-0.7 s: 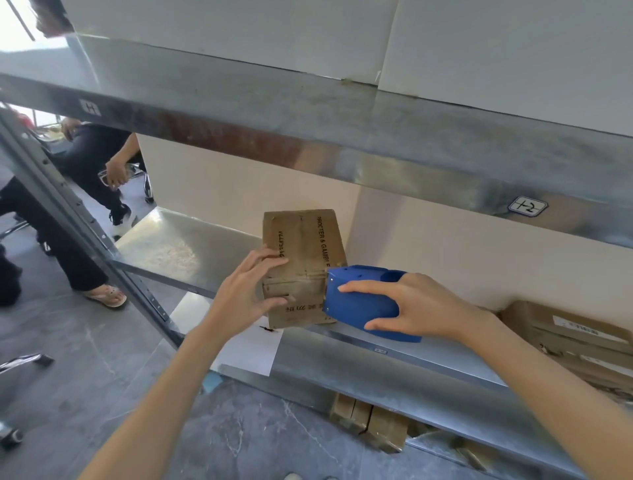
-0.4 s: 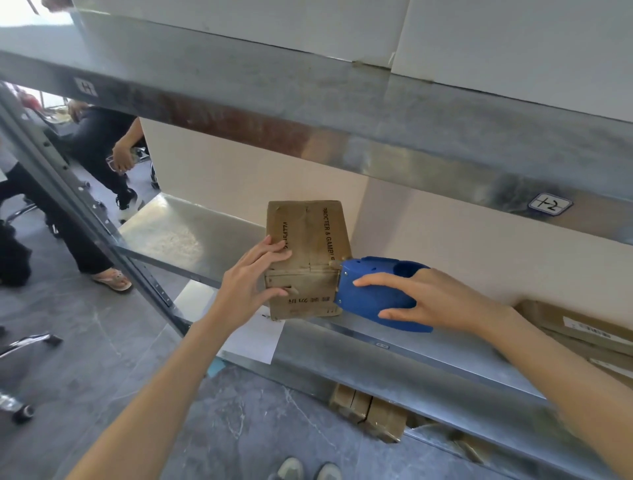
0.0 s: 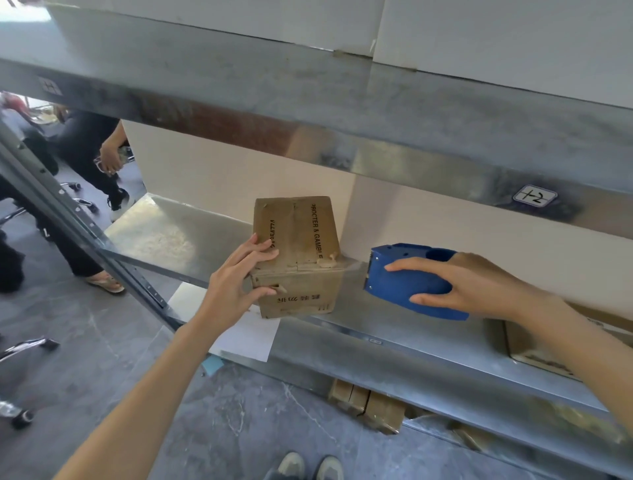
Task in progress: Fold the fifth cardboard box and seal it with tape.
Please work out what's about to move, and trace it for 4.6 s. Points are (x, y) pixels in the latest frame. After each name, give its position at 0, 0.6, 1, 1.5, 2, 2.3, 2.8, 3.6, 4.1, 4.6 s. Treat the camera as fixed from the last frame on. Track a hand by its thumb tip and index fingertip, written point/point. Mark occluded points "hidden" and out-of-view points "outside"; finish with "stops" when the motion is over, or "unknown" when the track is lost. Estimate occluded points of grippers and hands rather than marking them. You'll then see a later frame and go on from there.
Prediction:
blue tape dispenser: (415, 281) (385, 266) (383, 281) (378, 280) (378, 280) (376, 285) stops
left hand: (277, 289)/(275, 253) (277, 289)/(276, 253) (277, 288)/(275, 252) (278, 289)/(276, 252) (282, 292)/(276, 249) (279, 278)/(275, 247) (293, 276)/(278, 248) (256, 264)/(273, 247) (245, 275)/(272, 248) (264, 266)/(272, 250)
right hand: (411, 293)/(388, 265) (361, 284)/(349, 249) (374, 291)/(371, 258) (372, 292)/(368, 252) (369, 283)/(378, 241) (313, 282)/(314, 235) (298, 275)/(318, 246) (332, 255)/(320, 243) (347, 263)/(323, 243) (332, 256)/(322, 246)

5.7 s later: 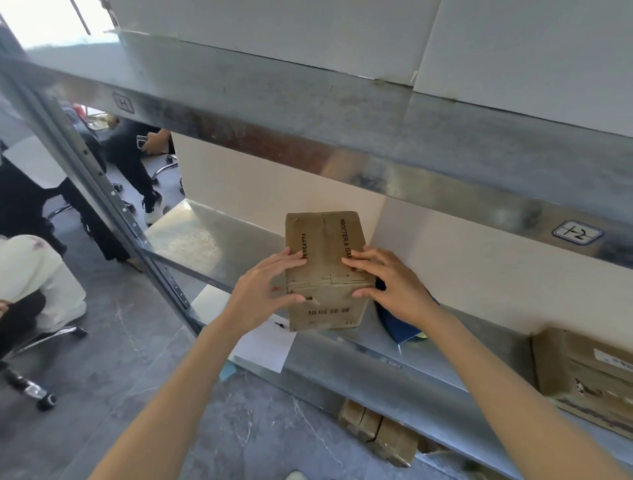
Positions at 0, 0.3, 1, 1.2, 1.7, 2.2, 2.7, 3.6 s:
brown Procter & Gamble cardboard box: (327, 269) (327, 275) (320, 267) (320, 269) (316, 264) (317, 262) (354, 249) (556, 337)
blue tape dispenser: (401, 319) (401, 319) (401, 319) (401, 319) (401, 319) (401, 319) (401, 319) (436, 322)
left hand: (306, 296)/(307, 258) (320, 315)/(315, 275) (340, 307)/(336, 276) (304, 282)/(301, 244) (312, 262)/(308, 227) (303, 284)/(297, 223) (322, 260)/(315, 191) (453, 330)/(440, 283)
right hand: (353, 292)/(345, 256) (371, 284)/(355, 256) (345, 286)/(359, 261) (333, 296)/(356, 259) (312, 279)/(370, 238) (321, 291)/(363, 246) (368, 272)/(414, 221) (568, 364)/(627, 314)

